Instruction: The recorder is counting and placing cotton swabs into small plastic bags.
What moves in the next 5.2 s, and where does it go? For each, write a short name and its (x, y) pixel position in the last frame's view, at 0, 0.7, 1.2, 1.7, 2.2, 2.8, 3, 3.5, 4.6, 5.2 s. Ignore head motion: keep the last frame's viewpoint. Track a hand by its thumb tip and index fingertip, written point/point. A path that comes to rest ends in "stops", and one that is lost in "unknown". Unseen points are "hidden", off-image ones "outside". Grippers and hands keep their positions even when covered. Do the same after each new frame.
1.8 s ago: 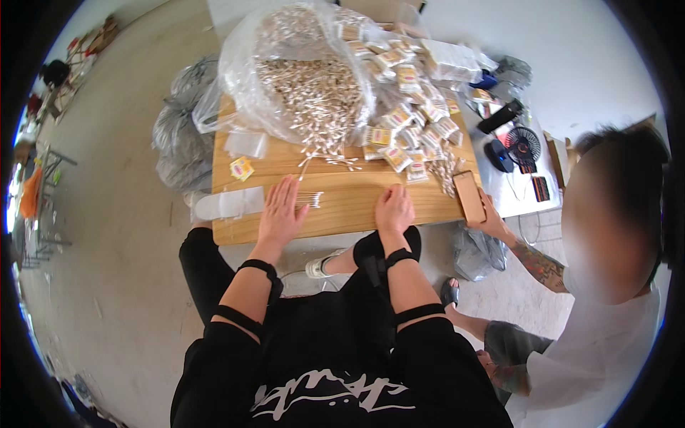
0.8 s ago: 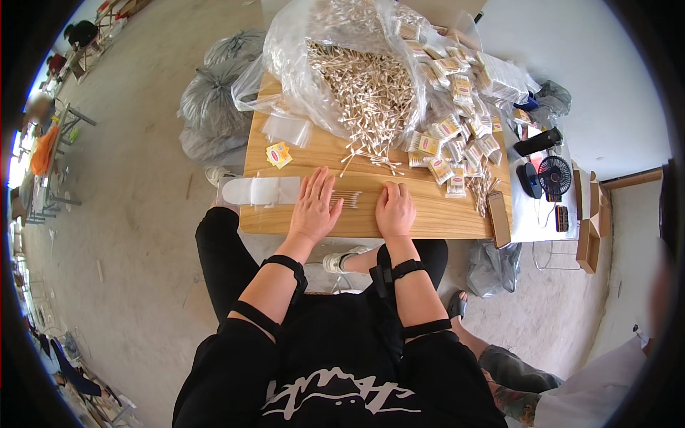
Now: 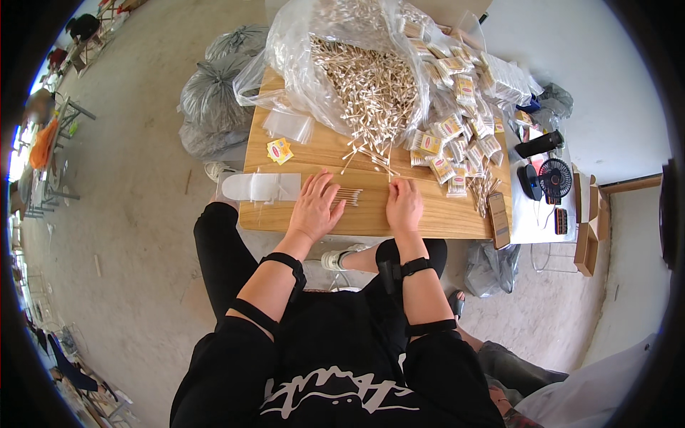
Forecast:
row of cotton swabs: (349, 197) (342, 196) (344, 196) (346, 195) (351, 194) (344, 191) (342, 190) (337, 188) hidden (336, 190)
left hand: (342, 202)/(336, 186) (345, 202)/(342, 182) (339, 199)/(333, 178) (341, 198)/(335, 174) (347, 202)/(345, 177) (338, 200)/(336, 173) stops
right hand: (392, 185)/(393, 185) (346, 168)/(345, 162) (362, 177)/(359, 175) (365, 183)/(355, 177) (354, 204)/(367, 179) (338, 204)/(345, 178) (340, 204)/(345, 179) (337, 203)/(346, 175) (504, 237)/(506, 236) (483, 233)/(504, 235)

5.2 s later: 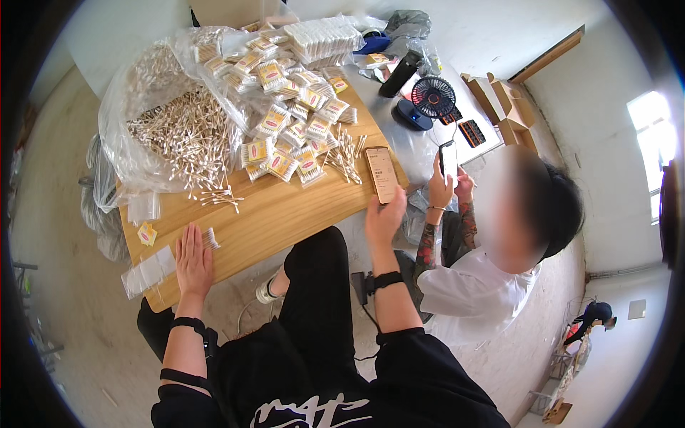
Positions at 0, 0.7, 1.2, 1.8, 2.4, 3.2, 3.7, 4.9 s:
right hand: (375, 197)/(399, 185) (242, 215)/(245, 215) stops

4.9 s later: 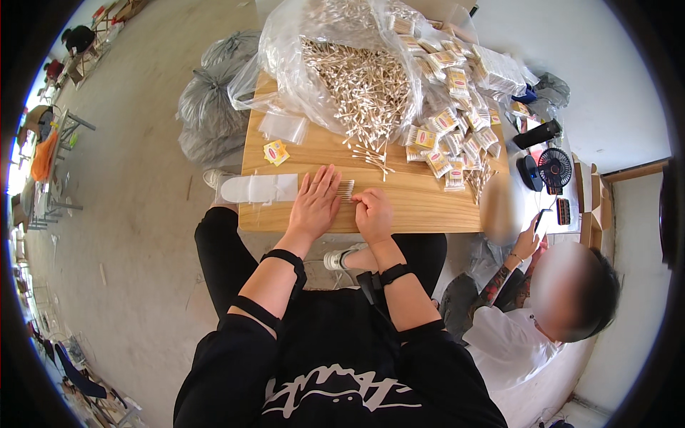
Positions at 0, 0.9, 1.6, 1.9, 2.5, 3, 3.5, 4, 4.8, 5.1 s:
right hand: (359, 202)/(355, 201) (362, 201)/(357, 199) (362, 200)/(355, 195) (361, 200)/(355, 192) (362, 198)/(356, 187) (363, 197)/(359, 184) (383, 174)/(390, 173) (401, 162)/(405, 164) (408, 160)/(407, 157) (374, 163)/(375, 161)

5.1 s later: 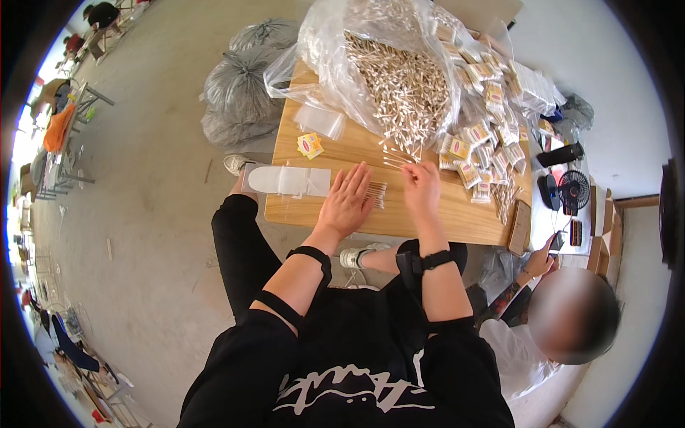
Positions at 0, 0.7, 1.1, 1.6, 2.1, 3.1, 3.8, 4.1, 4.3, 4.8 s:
left hand: (372, 199)/(368, 170) (373, 198)/(369, 171) (371, 198)/(368, 173) (374, 199)/(371, 172) (372, 198)/(368, 172) (375, 198)/(369, 170) (381, 198)/(375, 172) (384, 199)/(381, 175) (364, 196)/(361, 172) (356, 190)/(356, 167)
right hand: (407, 168)/(407, 166) (395, 187)/(385, 180) (376, 205)/(389, 176) (372, 200)/(379, 173) (405, 185)/(405, 172) (391, 178)/(382, 172) (377, 197)/(385, 174) (382, 199)/(388, 176) (367, 197)/(375, 174) (367, 196)/(375, 174)

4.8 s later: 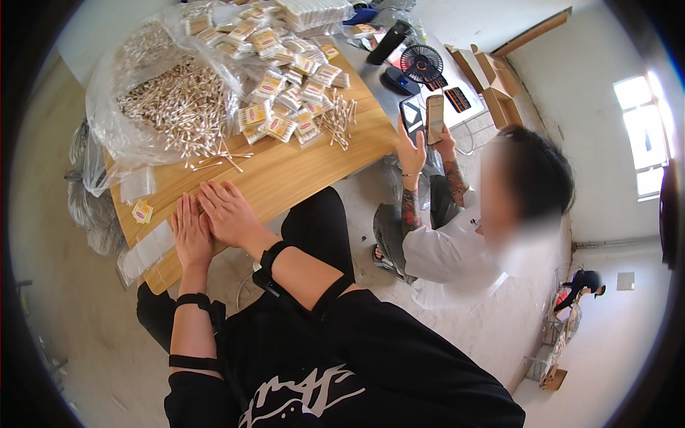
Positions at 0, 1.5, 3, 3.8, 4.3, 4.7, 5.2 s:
right hand: (209, 215)/(203, 192) (214, 206)/(208, 188) (234, 200)/(224, 203) (233, 197)/(221, 197) (233, 197)/(220, 198) (232, 197)/(219, 196) (232, 198)/(218, 193)

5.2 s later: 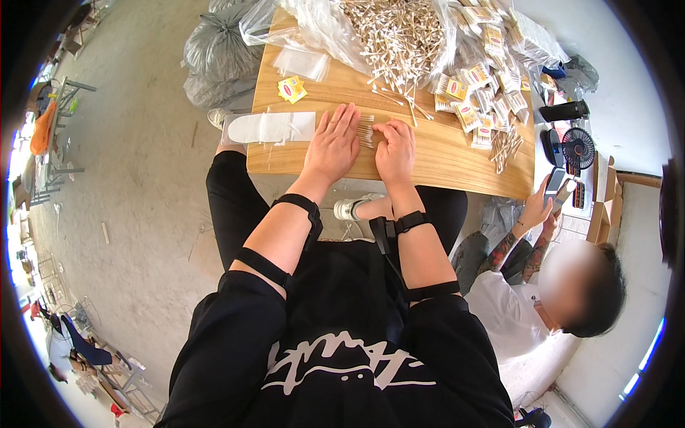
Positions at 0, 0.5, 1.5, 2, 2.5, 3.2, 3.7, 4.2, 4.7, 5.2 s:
row of cotton swabs: (366, 131) (364, 125) (294, 127) (285, 125) (283, 124) (280, 124) (280, 126) (280, 127) (280, 126) (274, 124)
small clear plastic bag: (252, 128) (252, 128) (240, 129) stops
right hand: (385, 140)/(375, 126) (371, 137)/(373, 112) (310, 137)/(307, 110) (303, 136)/(298, 109) (297, 135)/(295, 107) (296, 136)/(293, 108) unknown

